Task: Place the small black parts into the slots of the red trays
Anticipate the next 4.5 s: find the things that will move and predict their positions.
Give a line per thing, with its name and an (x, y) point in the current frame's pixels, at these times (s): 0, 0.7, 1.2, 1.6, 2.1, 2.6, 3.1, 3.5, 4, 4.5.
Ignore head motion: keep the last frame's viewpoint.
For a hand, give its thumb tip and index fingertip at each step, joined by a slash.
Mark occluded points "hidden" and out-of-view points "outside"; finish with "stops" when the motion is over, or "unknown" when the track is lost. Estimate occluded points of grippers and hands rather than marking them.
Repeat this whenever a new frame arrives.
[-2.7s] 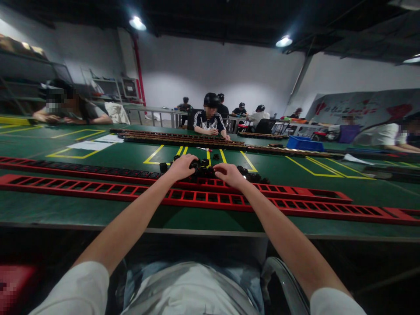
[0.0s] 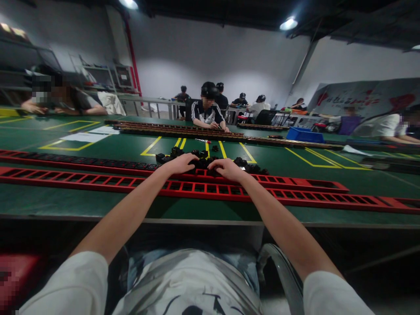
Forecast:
left hand: (194, 166)/(199, 161) (194, 166)/(199, 161) (194, 166)/(199, 161) (194, 166)/(199, 161) (194, 166)/(199, 161) (196, 165)/(202, 161) (202, 168)/(206, 166) (203, 171)/(204, 171) (204, 168)/(205, 168) (201, 167)/(212, 167)
right hand: (216, 169)/(208, 170) (212, 174)/(208, 166) (211, 173)/(207, 168) (211, 173)/(207, 168) (211, 171)/(207, 168) (213, 173)/(211, 175) (212, 169)/(211, 172) (212, 169)/(211, 171) (214, 167)/(213, 169) (217, 165)/(211, 157)

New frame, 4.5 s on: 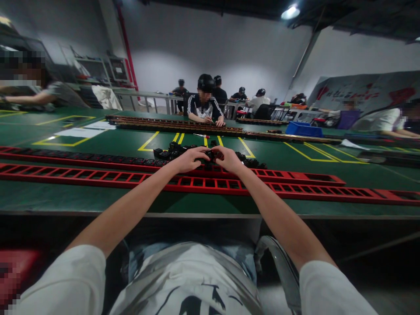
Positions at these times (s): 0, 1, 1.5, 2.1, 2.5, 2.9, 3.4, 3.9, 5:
small black plastic part: (209, 156) (211, 157) (205, 158) (199, 163) (198, 165) (197, 165) (199, 166) (200, 166) hidden
left hand: (199, 162)/(210, 162) (193, 156)/(201, 160) (191, 161)/(197, 165) (192, 162)/(199, 164) (192, 161)/(198, 164) (192, 161)/(198, 165) (197, 162)/(197, 166) (199, 162)/(197, 167) (202, 167)/(201, 166)
right hand: (216, 160)/(209, 151) (214, 161)/(213, 155) (207, 161)/(206, 156) (203, 167)/(199, 165) (201, 166)/(197, 165) (202, 168)/(197, 169) (205, 165)/(200, 168) (213, 158)/(210, 160) (238, 163)/(230, 160)

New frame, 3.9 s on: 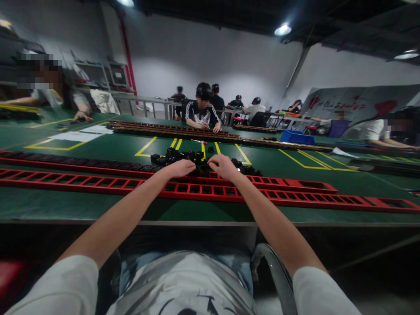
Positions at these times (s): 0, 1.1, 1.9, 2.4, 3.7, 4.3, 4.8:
small black plastic part: hidden (232, 164) (229, 166) (223, 164) hidden hidden hidden
left hand: (196, 167)/(194, 172) (199, 172)/(198, 171) (199, 172)/(198, 171) (204, 174)/(210, 161) (190, 165)/(195, 166) (202, 173)/(204, 172) (202, 172)/(203, 172)
right hand: (210, 164)/(207, 165) (234, 168)/(227, 165) (230, 161)/(226, 160) (225, 160)/(223, 160) (218, 173)/(212, 167) (219, 169)/(218, 162) (219, 174)/(214, 166)

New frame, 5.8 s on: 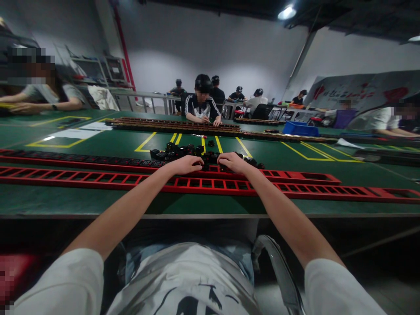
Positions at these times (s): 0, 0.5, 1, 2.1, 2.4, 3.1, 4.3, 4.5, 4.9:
small black plastic part: (218, 163) (218, 163) (217, 161) (213, 161) (211, 161) (210, 165) (211, 168) hidden hidden
right hand: (218, 160)/(219, 166) (218, 161)/(223, 167) (217, 157)/(220, 164) (215, 169)/(213, 160) (215, 169)/(212, 159) (215, 170)/(211, 163) (216, 163)/(215, 164) (216, 161)/(216, 163) (216, 168)/(216, 170)

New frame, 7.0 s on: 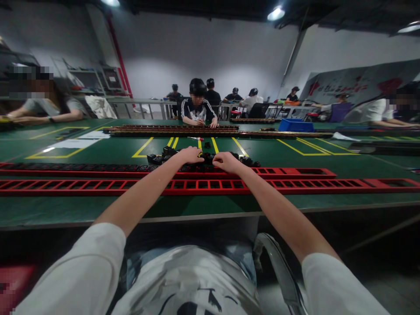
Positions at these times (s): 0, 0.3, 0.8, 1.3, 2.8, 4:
red slotted tray partly filled with black parts: (150, 171) (150, 171) (150, 171) (150, 171) (150, 173) (138, 177)
small black plastic part: (202, 157) (206, 158) (208, 156) (212, 158) hidden hidden
left hand: (204, 159)/(201, 155) (206, 163)/(206, 157) (207, 152)/(206, 156) (208, 158)/(214, 155) (197, 179)/(200, 170) (188, 179)/(193, 168)
right hand: (213, 162)/(213, 165) (213, 162)/(212, 165) (213, 163)/(212, 160) (216, 157)/(212, 155) (220, 162)/(219, 166) (210, 177)/(207, 165)

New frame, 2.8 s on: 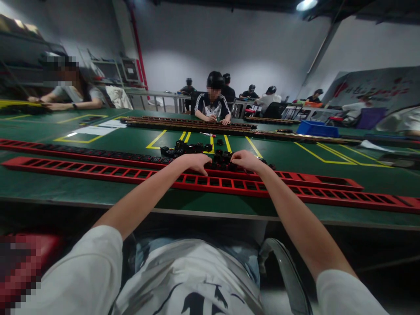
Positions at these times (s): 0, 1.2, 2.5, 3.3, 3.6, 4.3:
red slotted tray partly filled with black parts: (163, 165) (151, 168) (147, 158) stops
left hand: (208, 176)/(211, 167) (199, 175)/(204, 165) (207, 174)/(207, 165) (210, 168)/(211, 164) (210, 165)/(212, 164) (210, 164)/(211, 163)
right hand: (233, 161)/(231, 165) (222, 175)/(219, 162) (229, 158)/(229, 161) (229, 159)/(227, 158) (236, 157)/(234, 155) (241, 160)/(236, 159)

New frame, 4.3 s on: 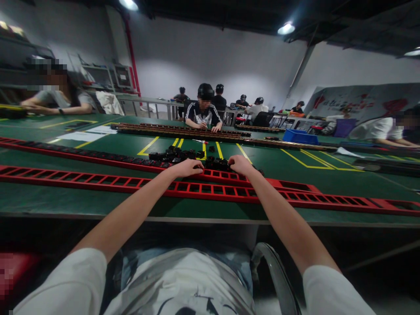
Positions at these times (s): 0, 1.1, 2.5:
small black plastic part: (230, 164) (225, 163) (217, 169)
right hand: (233, 166)/(228, 165) (229, 162)/(221, 162) (221, 166)/(214, 167)

